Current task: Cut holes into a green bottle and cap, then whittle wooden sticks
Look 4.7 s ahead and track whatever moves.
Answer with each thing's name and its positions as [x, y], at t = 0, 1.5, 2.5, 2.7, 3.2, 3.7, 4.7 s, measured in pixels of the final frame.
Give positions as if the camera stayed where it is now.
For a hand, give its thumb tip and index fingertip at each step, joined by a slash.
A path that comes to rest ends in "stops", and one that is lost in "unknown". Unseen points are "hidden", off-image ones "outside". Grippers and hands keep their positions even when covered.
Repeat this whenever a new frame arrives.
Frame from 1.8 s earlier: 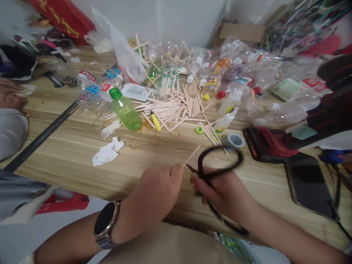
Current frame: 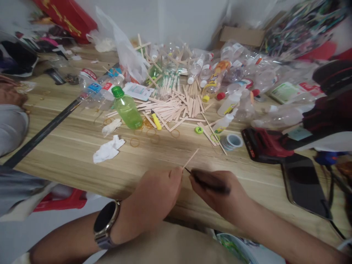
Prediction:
large black scissors: [205, 183] [194, 193] [196, 191] [204, 191] [209, 194] [216, 188] [213, 182]
flat wooden stick: [184, 166] [183, 167] [181, 166] [181, 165] [187, 167] [163, 143] [185, 163]
left hand: [171, 183]/[176, 177] [174, 179]/[177, 179] [168, 183]/[175, 176] [167, 182]/[173, 176] [182, 165]/[178, 187] [165, 149]/[166, 165] [178, 169]/[178, 178]
right hand: [191, 177]/[194, 190] [191, 175]/[193, 187] [189, 176]/[190, 185] [186, 174]/[189, 196] [195, 175]/[190, 174] [197, 180]/[194, 198] [193, 177]/[202, 194]

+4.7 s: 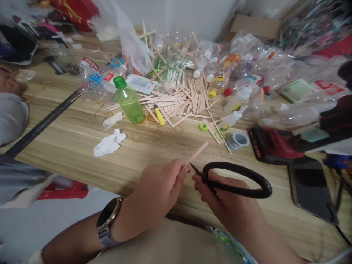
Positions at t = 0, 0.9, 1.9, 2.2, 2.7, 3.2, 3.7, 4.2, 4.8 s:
large black scissors: [219, 183] [221, 186] [216, 198] [209, 205] [211, 203] [217, 185] [212, 192] [206, 197] [211, 185]
flat wooden stick: [189, 161] [190, 164] [191, 169] [192, 170] [192, 170] [190, 167] [188, 166] [190, 165] [190, 159]
left hand: [182, 167]/[181, 176] [184, 170]/[180, 178] [181, 177]/[183, 182] [181, 182]/[182, 189] [181, 180]/[183, 188] [176, 178]/[181, 180] [173, 179]/[180, 180] [173, 183]/[180, 184] [177, 172]/[183, 177]
right hand: [198, 177]/[206, 194] [199, 178]/[206, 193] [199, 179]/[201, 201] [211, 181]/[202, 177] [205, 180]/[198, 182] [198, 176]/[197, 192] [194, 178]/[196, 191] [206, 177]/[200, 179] [190, 171]/[194, 197]

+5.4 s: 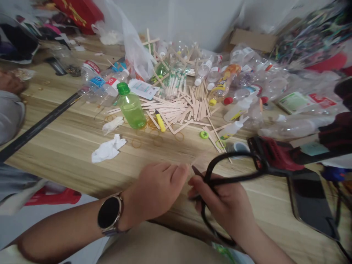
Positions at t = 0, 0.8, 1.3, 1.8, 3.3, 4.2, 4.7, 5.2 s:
large black scissors: [213, 191] [212, 201] [214, 200] [212, 194] [215, 201] [244, 189] [232, 215] [227, 209]
flat wooden stick: [191, 164] [193, 165] [193, 162] [192, 163] [194, 164] [206, 168] [204, 171] [204, 173]
left hand: [180, 174]/[184, 176] [185, 173]/[187, 174] [183, 171]/[185, 173] [180, 174]/[184, 173] [184, 174]/[186, 177] [186, 160]/[189, 147] [205, 170]/[197, 191] [203, 174]/[191, 193]
right hand: [191, 177]/[191, 194] [193, 176]/[188, 196] [194, 171]/[190, 193] [194, 175]/[193, 196] [195, 175]/[193, 200] [208, 177]/[205, 185] [214, 183]/[206, 178] [208, 184]/[206, 213]

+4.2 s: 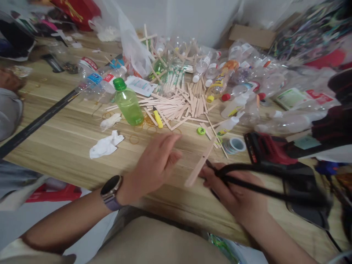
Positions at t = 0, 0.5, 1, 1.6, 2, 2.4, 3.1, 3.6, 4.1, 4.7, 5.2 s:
large black scissors: [237, 180] [224, 204] [219, 198] [218, 201] [219, 205] [216, 189] [223, 204] [216, 183] [222, 193] [218, 190] [206, 191]
flat wooden stick: [201, 161] [199, 164] [199, 165] [200, 172] [198, 169] [197, 168] [197, 168] [195, 163] [193, 147] [192, 154] [191, 160]
left hand: [182, 153]/[185, 141] [200, 162]/[191, 182] [197, 166]/[185, 184] [198, 171]/[185, 189] [196, 167]/[184, 188] [196, 170]/[185, 189] [195, 167]/[185, 186] [196, 164]/[185, 183] [187, 143]/[181, 163] [187, 163]/[190, 168] [186, 167]/[186, 173]
right hand: [203, 169]/[201, 177] [208, 175]/[202, 171] [202, 175]/[201, 204] [201, 179]/[199, 208] [211, 180]/[202, 172] [200, 180]/[199, 196] [202, 177]/[198, 179] [198, 175]/[196, 188] [205, 169]/[202, 194] [202, 173]/[203, 174] [209, 174]/[204, 173]

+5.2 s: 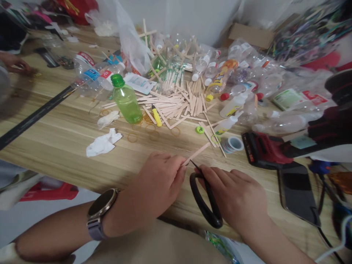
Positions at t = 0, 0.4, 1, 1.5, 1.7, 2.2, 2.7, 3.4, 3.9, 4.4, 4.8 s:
large black scissors: [205, 189] [209, 189] [206, 182] [202, 176] [214, 167] [196, 184] [190, 177] [191, 178] [201, 186] [209, 184] [215, 182]
flat wooden stick: [190, 158] [192, 156] [189, 152] [189, 148] [190, 151] [183, 170] [183, 159] [182, 158] [184, 158] [186, 168] [190, 168]
left hand: [184, 166]/[184, 172] [183, 169]/[189, 159] [181, 162]/[185, 158] [182, 158]/[186, 150] [181, 154]/[183, 148] [185, 168]/[174, 185] [180, 162]/[172, 174] [180, 155]/[170, 171] [182, 156]/[176, 176] [186, 165]/[174, 186] [189, 167]/[174, 187]
right hand: [208, 173]/[202, 172] [193, 166]/[190, 189] [190, 159]/[187, 180] [187, 154]/[184, 176] [197, 159]/[195, 165] [203, 171]/[199, 166] [204, 166]/[197, 161] [206, 167]/[200, 168] [185, 164]/[183, 185] unknown

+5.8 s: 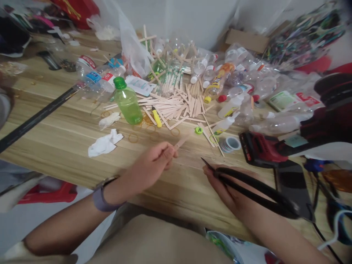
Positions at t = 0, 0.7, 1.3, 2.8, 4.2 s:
large black scissors: [234, 184] [200, 182] [190, 177] [200, 178] [201, 180]
flat wooden stick: [179, 144] [188, 157] [183, 158] [186, 151] [188, 153]
left hand: [174, 144]/[172, 158] [181, 167]/[187, 163] [179, 164]/[178, 173] [178, 161]/[179, 166] [186, 159]/[183, 175]
right hand: [214, 175]/[205, 176] [208, 168]/[200, 170] [198, 168]/[193, 172] [187, 160]/[184, 180] [203, 164]/[196, 162]

